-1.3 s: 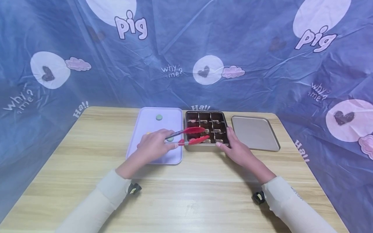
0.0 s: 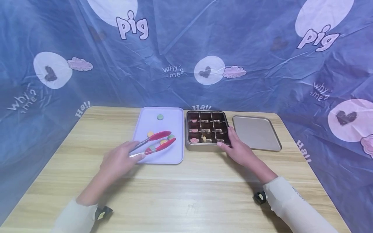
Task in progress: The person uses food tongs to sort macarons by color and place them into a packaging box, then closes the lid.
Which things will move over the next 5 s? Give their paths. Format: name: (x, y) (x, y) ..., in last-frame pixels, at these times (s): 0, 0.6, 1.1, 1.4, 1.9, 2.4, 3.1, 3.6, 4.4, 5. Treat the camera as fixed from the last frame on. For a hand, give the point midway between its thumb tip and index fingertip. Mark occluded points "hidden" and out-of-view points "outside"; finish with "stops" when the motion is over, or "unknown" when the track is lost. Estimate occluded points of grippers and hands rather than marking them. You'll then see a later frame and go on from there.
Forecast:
red-tipped metal tongs: (149, 146) (143, 149) (142, 150) (142, 150) (145, 145) (152, 136) (173, 131) (181, 128) (184, 128) (166, 129)
yellow macaron: (164, 142) (164, 142) (164, 142) (164, 142) (168, 136) (176, 128) (195, 124) (203, 123) (206, 130) (206, 130)
left hand: (143, 149) (137, 152) (135, 154) (136, 154) (138, 148) (148, 138) (169, 132) (178, 128) (182, 128) (161, 130)

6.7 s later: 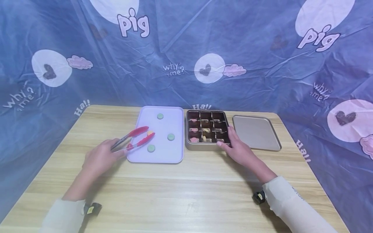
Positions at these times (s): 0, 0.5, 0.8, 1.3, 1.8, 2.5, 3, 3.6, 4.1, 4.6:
red-tipped metal tongs: (129, 142) (129, 143) (129, 144) (130, 144) (132, 141) (149, 133) (162, 126) (176, 122) (185, 120) (187, 120)
yellow macaron: (150, 133) (150, 133) (151, 133) (151, 133) (154, 131) (172, 124) (184, 119) (196, 116) (204, 115) (206, 115)
left hand: (124, 146) (124, 147) (124, 147) (125, 147) (127, 144) (144, 134) (158, 128) (173, 123) (183, 121) (186, 123)

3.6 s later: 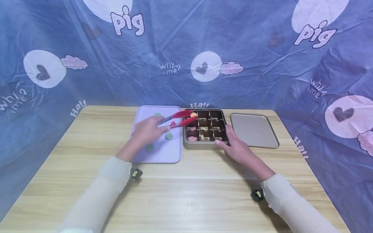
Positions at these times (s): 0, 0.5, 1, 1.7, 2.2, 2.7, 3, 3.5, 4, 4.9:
red-tipped metal tongs: (173, 122) (182, 119) (184, 119) (185, 119) (178, 119) (170, 123) (163, 128) (150, 139) (147, 143) (146, 143)
yellow macaron: (194, 115) (202, 114) (204, 114) (204, 117) stops
left hand: (170, 123) (180, 120) (183, 122) (184, 122) (176, 121) (166, 124) (159, 130) (146, 141) (142, 145) (141, 146)

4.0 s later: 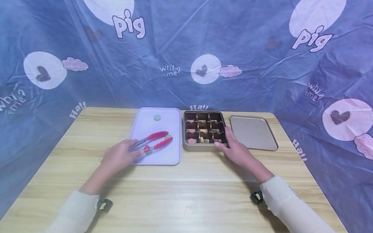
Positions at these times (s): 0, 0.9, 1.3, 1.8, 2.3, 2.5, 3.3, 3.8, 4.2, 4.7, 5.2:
red-tipped metal tongs: (146, 144) (146, 145) (146, 143) (158, 135) (178, 133) (184, 134) (195, 137) (197, 136) (195, 136) (189, 136) (167, 140)
green macaron: (168, 138) (169, 137) (170, 134) (183, 128) (203, 128) (208, 129) (219, 134) (221, 135) (220, 138) (218, 141) (218, 141)
left hand: (142, 146) (140, 147) (141, 145) (154, 138) (175, 135) (181, 134) (193, 135) (195, 136) (193, 135) (186, 136) (162, 142)

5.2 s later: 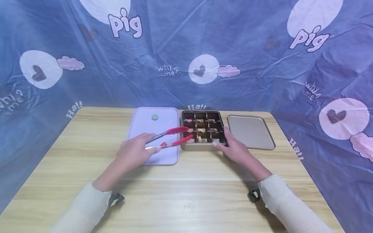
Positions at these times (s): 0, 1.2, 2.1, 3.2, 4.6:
red-tipped metal tongs: (164, 140) (125, 157) (120, 160) (122, 156) (125, 156)
green macaron: (146, 150) (146, 150) (146, 150) (148, 146) (153, 144)
left hand: (160, 142) (121, 161) (115, 164) (118, 158) (122, 159)

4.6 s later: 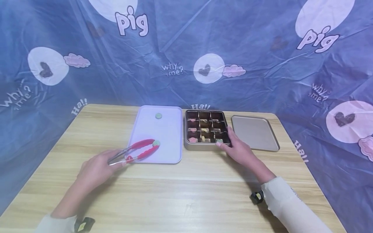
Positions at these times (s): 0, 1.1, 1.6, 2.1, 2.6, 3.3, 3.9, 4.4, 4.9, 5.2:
red-tipped metal tongs: (129, 154) (143, 141) (159, 135) (176, 130) (188, 128) (195, 128) (195, 127) (188, 125) (175, 122) (163, 123)
green macaron: (156, 143) (170, 133) (186, 127) (201, 124) (212, 123) (218, 124) (220, 128) stops
left hand: (126, 157) (138, 144) (155, 136) (172, 131) (185, 128) (193, 126) (193, 126) (186, 124) (171, 123) (159, 124)

